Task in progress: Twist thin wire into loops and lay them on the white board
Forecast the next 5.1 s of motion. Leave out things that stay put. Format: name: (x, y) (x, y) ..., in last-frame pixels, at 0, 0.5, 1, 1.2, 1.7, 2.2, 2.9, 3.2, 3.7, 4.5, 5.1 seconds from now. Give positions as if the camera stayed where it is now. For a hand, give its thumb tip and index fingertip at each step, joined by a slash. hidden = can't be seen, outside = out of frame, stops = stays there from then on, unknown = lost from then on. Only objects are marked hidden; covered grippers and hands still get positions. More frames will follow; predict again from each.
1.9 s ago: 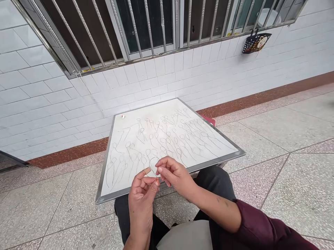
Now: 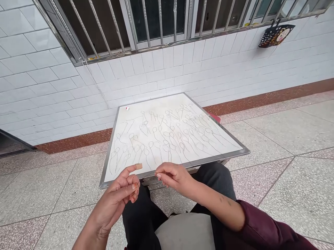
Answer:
thin dark wire: (148, 178) (146, 185) (145, 183) (147, 181) (151, 182) (151, 179) (155, 176) (155, 175) (145, 176) (157, 173) (159, 172)
left hand: (139, 181)/(141, 166) (137, 190)/(143, 172) (136, 181)/(140, 167) (144, 180)/(147, 167) (148, 180)/(152, 167) (150, 176)/(151, 163) (152, 175)/(156, 159) (153, 174)/(157, 157) (143, 161)/(145, 154) (158, 173)/(159, 158) (159, 174)/(162, 160)
right hand: (157, 175)/(157, 181) (157, 181)/(153, 186) (156, 179)/(155, 185) (156, 178)/(156, 184) (155, 180)/(153, 185) (157, 180)/(153, 182) (158, 180)/(157, 180) (159, 179)/(158, 180) (160, 178)/(160, 179) (161, 177)/(161, 179) (162, 172)/(163, 175)

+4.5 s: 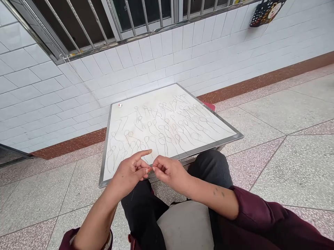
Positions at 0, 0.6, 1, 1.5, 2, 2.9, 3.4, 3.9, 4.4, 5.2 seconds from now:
left hand: (151, 168)/(152, 153) (153, 169)/(156, 155) (155, 165)/(157, 153) (154, 166)/(155, 151) (155, 162)/(154, 150) (156, 163)/(153, 149) (149, 160)/(147, 148) (147, 157)/(144, 147) (150, 159)/(147, 149) (156, 158)/(152, 150)
right hand: (156, 171)/(156, 173) (157, 166)/(158, 169) (156, 165)/(157, 168) (156, 168)/(157, 164) (155, 170)/(154, 169) (153, 169)/(152, 173) (153, 176)/(150, 177) (156, 179)/(149, 183) (156, 173)/(153, 171) (156, 167)/(159, 170)

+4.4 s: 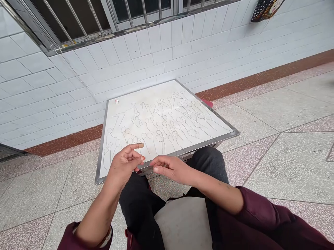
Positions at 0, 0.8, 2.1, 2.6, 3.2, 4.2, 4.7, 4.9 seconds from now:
thin dark wire: (146, 162) (152, 162) (151, 161) (149, 165) (148, 165) (149, 160) (149, 162) (150, 158)
left hand: (147, 156)/(144, 147) (152, 156)/(149, 148) (144, 164)/(143, 155) (147, 164)/(146, 154) (143, 161)/(144, 152) (135, 162)/(133, 150) (141, 164)/(137, 152) (143, 162)/(141, 152)
right hand: (152, 171)/(149, 169) (152, 165)/(156, 168) (160, 159)/(154, 158) (155, 164)/(151, 165) (155, 162)/(150, 166) (157, 158)/(154, 156) (156, 160)/(154, 161) (155, 166)/(153, 156)

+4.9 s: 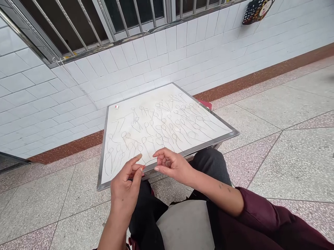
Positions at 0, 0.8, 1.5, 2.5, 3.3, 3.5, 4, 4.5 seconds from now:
thin dark wire: (150, 162) (155, 164) (148, 167) (146, 151) (144, 144) (146, 146) (140, 151) (150, 157)
left hand: (142, 167)/(140, 156) (153, 164)/(153, 153) (146, 158)/(144, 149) (131, 151)/(131, 144) (122, 159)/(129, 154) (136, 162)/(135, 158) (131, 165)/(128, 158) (139, 167)/(138, 159)
right hand: (155, 170)/(153, 160) (154, 170)/(156, 162) (155, 182)/(151, 175) (155, 172)/(158, 172) (156, 166)/(158, 167) (156, 167)/(158, 168) (156, 163)/(153, 154) (159, 154)/(160, 159)

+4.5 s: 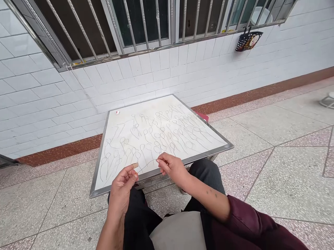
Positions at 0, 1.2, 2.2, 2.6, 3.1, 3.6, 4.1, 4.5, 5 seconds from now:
thin dark wire: (149, 164) (161, 158) (156, 159) (154, 163) (153, 163) (153, 167) (152, 168) (155, 164) (162, 163)
left hand: (137, 172)/(137, 165) (159, 161)/(159, 149) (154, 158)/(151, 146) (152, 160)/(151, 150) (151, 160)/(150, 151) (154, 163)/(151, 151) (148, 163)/(147, 151) (136, 157)/(137, 151) (160, 172)/(154, 158)
right hand: (158, 162)/(158, 166) (163, 160)/(164, 166) (161, 165)/(157, 165) (160, 170)/(155, 169) (157, 174)/(152, 167) (153, 173)/(154, 174) (155, 170)/(154, 170) (159, 162)/(159, 163) (164, 160)/(161, 160)

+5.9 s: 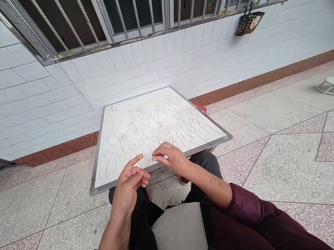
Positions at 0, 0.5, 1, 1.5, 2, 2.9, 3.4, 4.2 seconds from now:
thin dark wire: (149, 162) (145, 169) (142, 156) (141, 154) (137, 155) (140, 148) (139, 151) (133, 175)
left hand: (145, 167)/(142, 156) (139, 169)/(140, 159) (151, 178)/(157, 174) (153, 174)/(159, 179) (146, 173)/(151, 180) (148, 174)/(155, 177) (144, 176)/(154, 182) (129, 178)/(129, 171)
right hand: (152, 158)/(151, 157) (150, 162)/(148, 166) (144, 154)/(145, 156) (144, 152)/(144, 154) (141, 159)/(141, 158) (139, 154)/(139, 157) (138, 163)/(137, 164) (139, 173)/(135, 176)

